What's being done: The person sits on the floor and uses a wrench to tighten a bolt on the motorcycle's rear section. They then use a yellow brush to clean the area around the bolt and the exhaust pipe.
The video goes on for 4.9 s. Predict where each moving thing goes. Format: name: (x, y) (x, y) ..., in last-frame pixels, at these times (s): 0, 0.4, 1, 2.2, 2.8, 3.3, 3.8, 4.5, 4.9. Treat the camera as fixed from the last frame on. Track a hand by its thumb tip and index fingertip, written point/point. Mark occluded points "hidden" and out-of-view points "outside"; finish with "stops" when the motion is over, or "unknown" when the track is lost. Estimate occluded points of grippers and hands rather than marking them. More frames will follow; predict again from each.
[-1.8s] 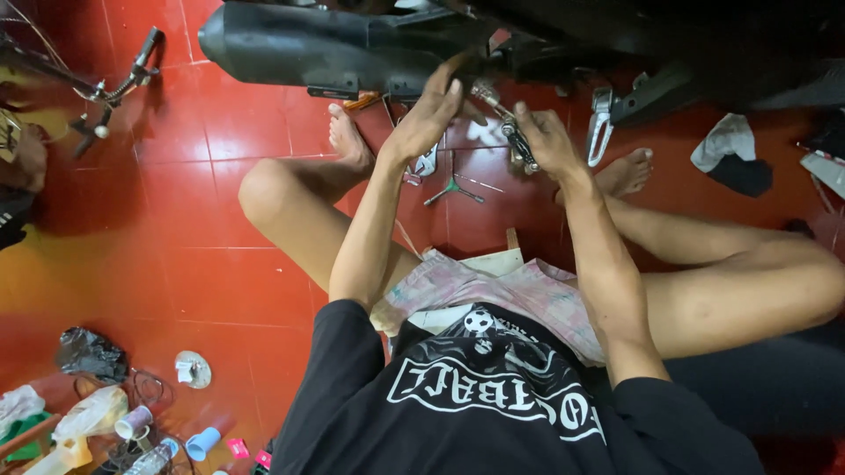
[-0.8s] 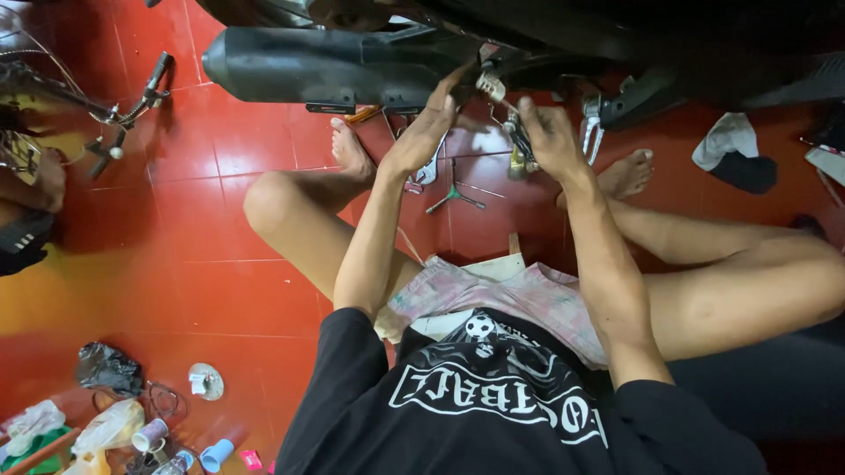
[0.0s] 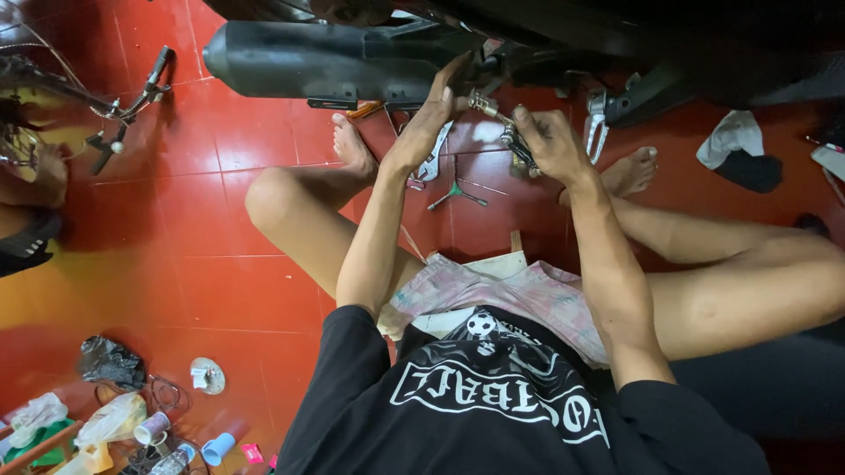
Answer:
metal folding multi-tool: (515, 139) (515, 141) (514, 134) (493, 135) (492, 131) (494, 138) (491, 132) (500, 155) (510, 156)
left hand: (451, 91)/(466, 57) (457, 92)/(484, 59) (457, 104)/(476, 127) (482, 103)/(490, 76) (483, 102)/(491, 83) (477, 99)/(480, 110) (465, 101)/(461, 125) (474, 140)/(477, 136) (497, 154)/(484, 136)
right hand: (519, 114)/(533, 152) (521, 115)/(535, 152) (521, 112)/(524, 148) (495, 127)/(513, 147) (504, 121)/(515, 130) (481, 158)/(500, 138) (487, 144)/(494, 136) (506, 131)/(506, 158) (512, 131)/(510, 163)

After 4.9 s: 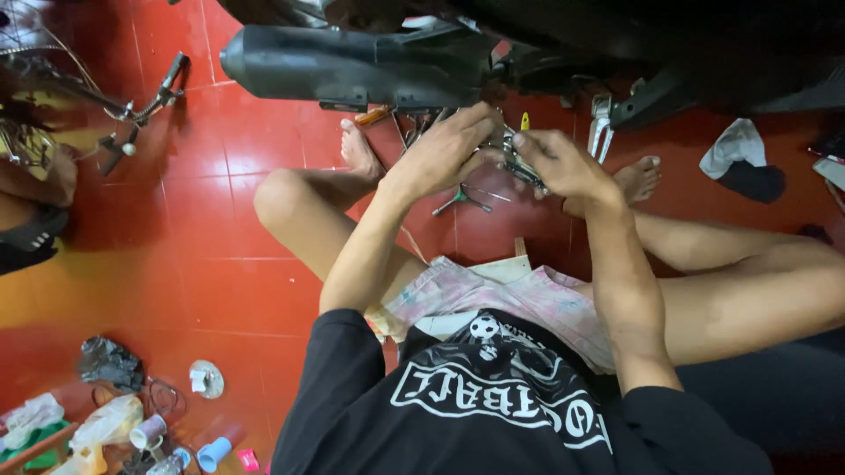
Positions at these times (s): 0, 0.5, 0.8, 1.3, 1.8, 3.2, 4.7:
metal folding multi-tool: (515, 161) (516, 144) (513, 169) (540, 146) (529, 155) (521, 145) (531, 152)
left hand: (503, 158)/(491, 140) (468, 114)/(481, 90) (484, 123)/(505, 103) (457, 160)/(497, 143) (461, 137)/(469, 141) (439, 117)/(454, 118) (450, 121)/(480, 126)
right hand: (517, 137)/(514, 168) (521, 133)/(520, 129) (517, 144)/(512, 180) (551, 124)/(560, 162) (541, 138)/(553, 167) (528, 136)/(533, 153) (535, 136)/(534, 158)

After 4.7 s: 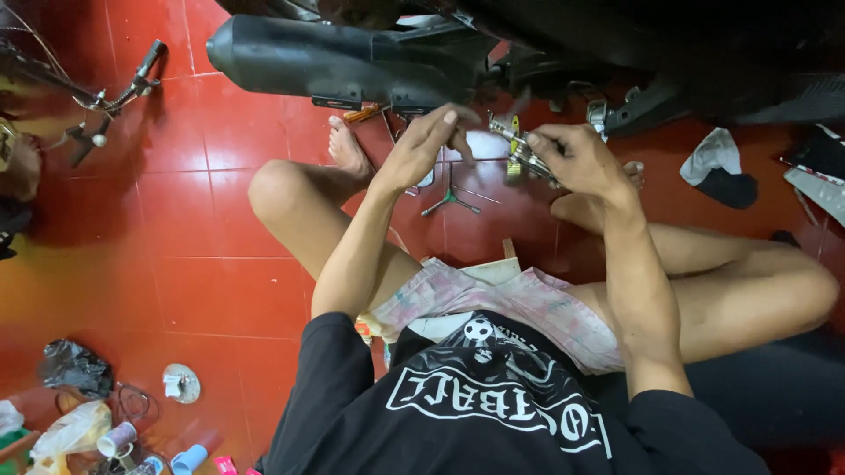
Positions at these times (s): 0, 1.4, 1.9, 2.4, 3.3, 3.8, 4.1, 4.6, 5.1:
metal folding multi-tool: (528, 150) (491, 138) (496, 135) (488, 134) (498, 127) (502, 127) (499, 141) (507, 149) (497, 150)
left hand: (451, 115)/(480, 122) (486, 128)/(486, 95) (482, 133)/(475, 100) (469, 120)/(475, 111) (491, 131)/(479, 133) (485, 151)/(480, 138) (461, 150)/(456, 143) (483, 143)/(476, 131) (491, 147)/(468, 134)
right hand: (533, 135)/(531, 157) (491, 144)/(502, 136) (493, 151)/(505, 130) (508, 146)/(503, 125) (500, 151)/(501, 114) (514, 141)/(510, 116) (511, 151)/(505, 136) (512, 170)/(513, 124) (516, 176)/(506, 124)

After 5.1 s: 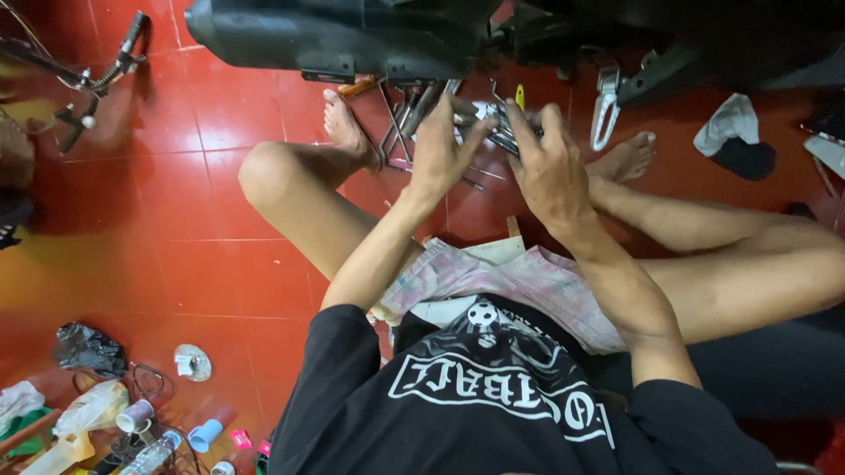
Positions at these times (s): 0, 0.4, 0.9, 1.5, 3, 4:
metal folding multi-tool: (499, 129) (507, 130) (500, 135) (495, 129) (506, 122) (497, 149)
left hand: (493, 126)/(468, 113) (474, 108)/(474, 116) (485, 115)/(481, 121) (472, 110)/(474, 113) (487, 124)/(480, 126) (468, 22)/(481, 48)
right hand: (519, 156)/(508, 102) (502, 157)/(507, 101) (507, 132)/(502, 154) (499, 142)/(491, 131) (504, 142)/(498, 129) (530, 136)/(530, 141)

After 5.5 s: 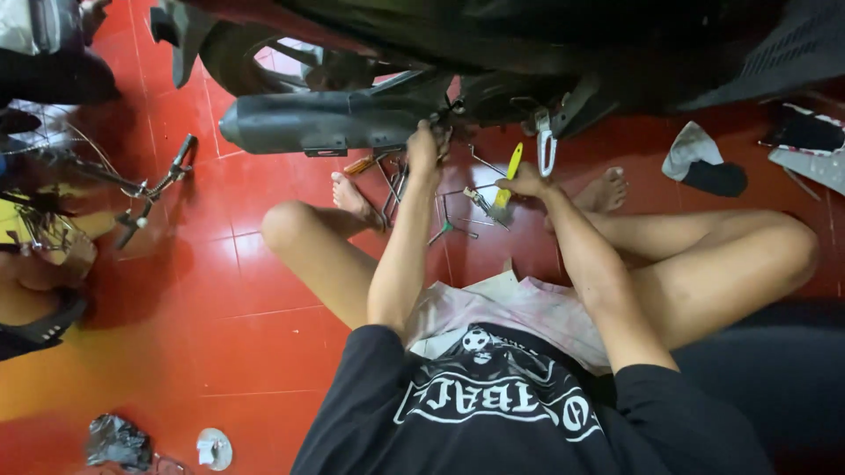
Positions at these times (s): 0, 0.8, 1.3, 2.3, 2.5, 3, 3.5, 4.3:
yellow-handled brush: (510, 178) (522, 136) (477, 169) (528, 158) (534, 164) (529, 172) (533, 163) (544, 180)
black oil dipstick: (442, 121) (440, 143) (420, 154) (478, 138) (478, 146) (466, 133) (470, 138) (479, 143)
left hand: (423, 125)/(441, 132) (429, 152)/(431, 167) (413, 146)/(419, 162) (479, 158)/(471, 170) (477, 163)/(472, 175) (455, 142)/(467, 165) (461, 147)/(470, 166) (475, 165)/(464, 172)
right hand: (499, 189)/(510, 192) (507, 144)/(491, 128) (461, 179)/(448, 157) (513, 172)/(500, 160) (520, 178)/(509, 172) (514, 186)/(505, 180) (517, 179)/(504, 173) (528, 186)/(525, 191)

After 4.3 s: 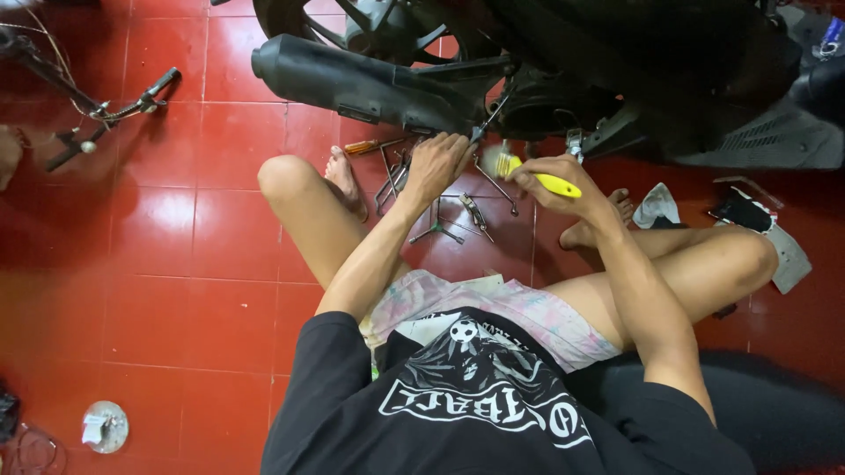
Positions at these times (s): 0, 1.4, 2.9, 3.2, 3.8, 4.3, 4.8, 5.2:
yellow-handled brush: (533, 175) (545, 160) (515, 181) (516, 176) (534, 171) (526, 174) (512, 182) (519, 186)
black oil dipstick: (479, 131) (476, 126) (469, 135) (472, 125) (479, 138) (478, 133) (478, 132) (480, 153)
left hand: (471, 150)/(459, 156) (467, 141)/(466, 157) (459, 134)/(460, 160) (455, 132)/(453, 159) (468, 150)/(469, 139) (471, 152)/(476, 127) (466, 140)/(470, 137) (478, 150)/(467, 159)
right hand: (522, 174)/(516, 179) (535, 152)/(530, 173) (502, 191)/(500, 192) (506, 182)/(503, 179) (515, 175)/(513, 180) (507, 179)/(507, 182) (501, 188)/(500, 186) (502, 185)/(501, 195)

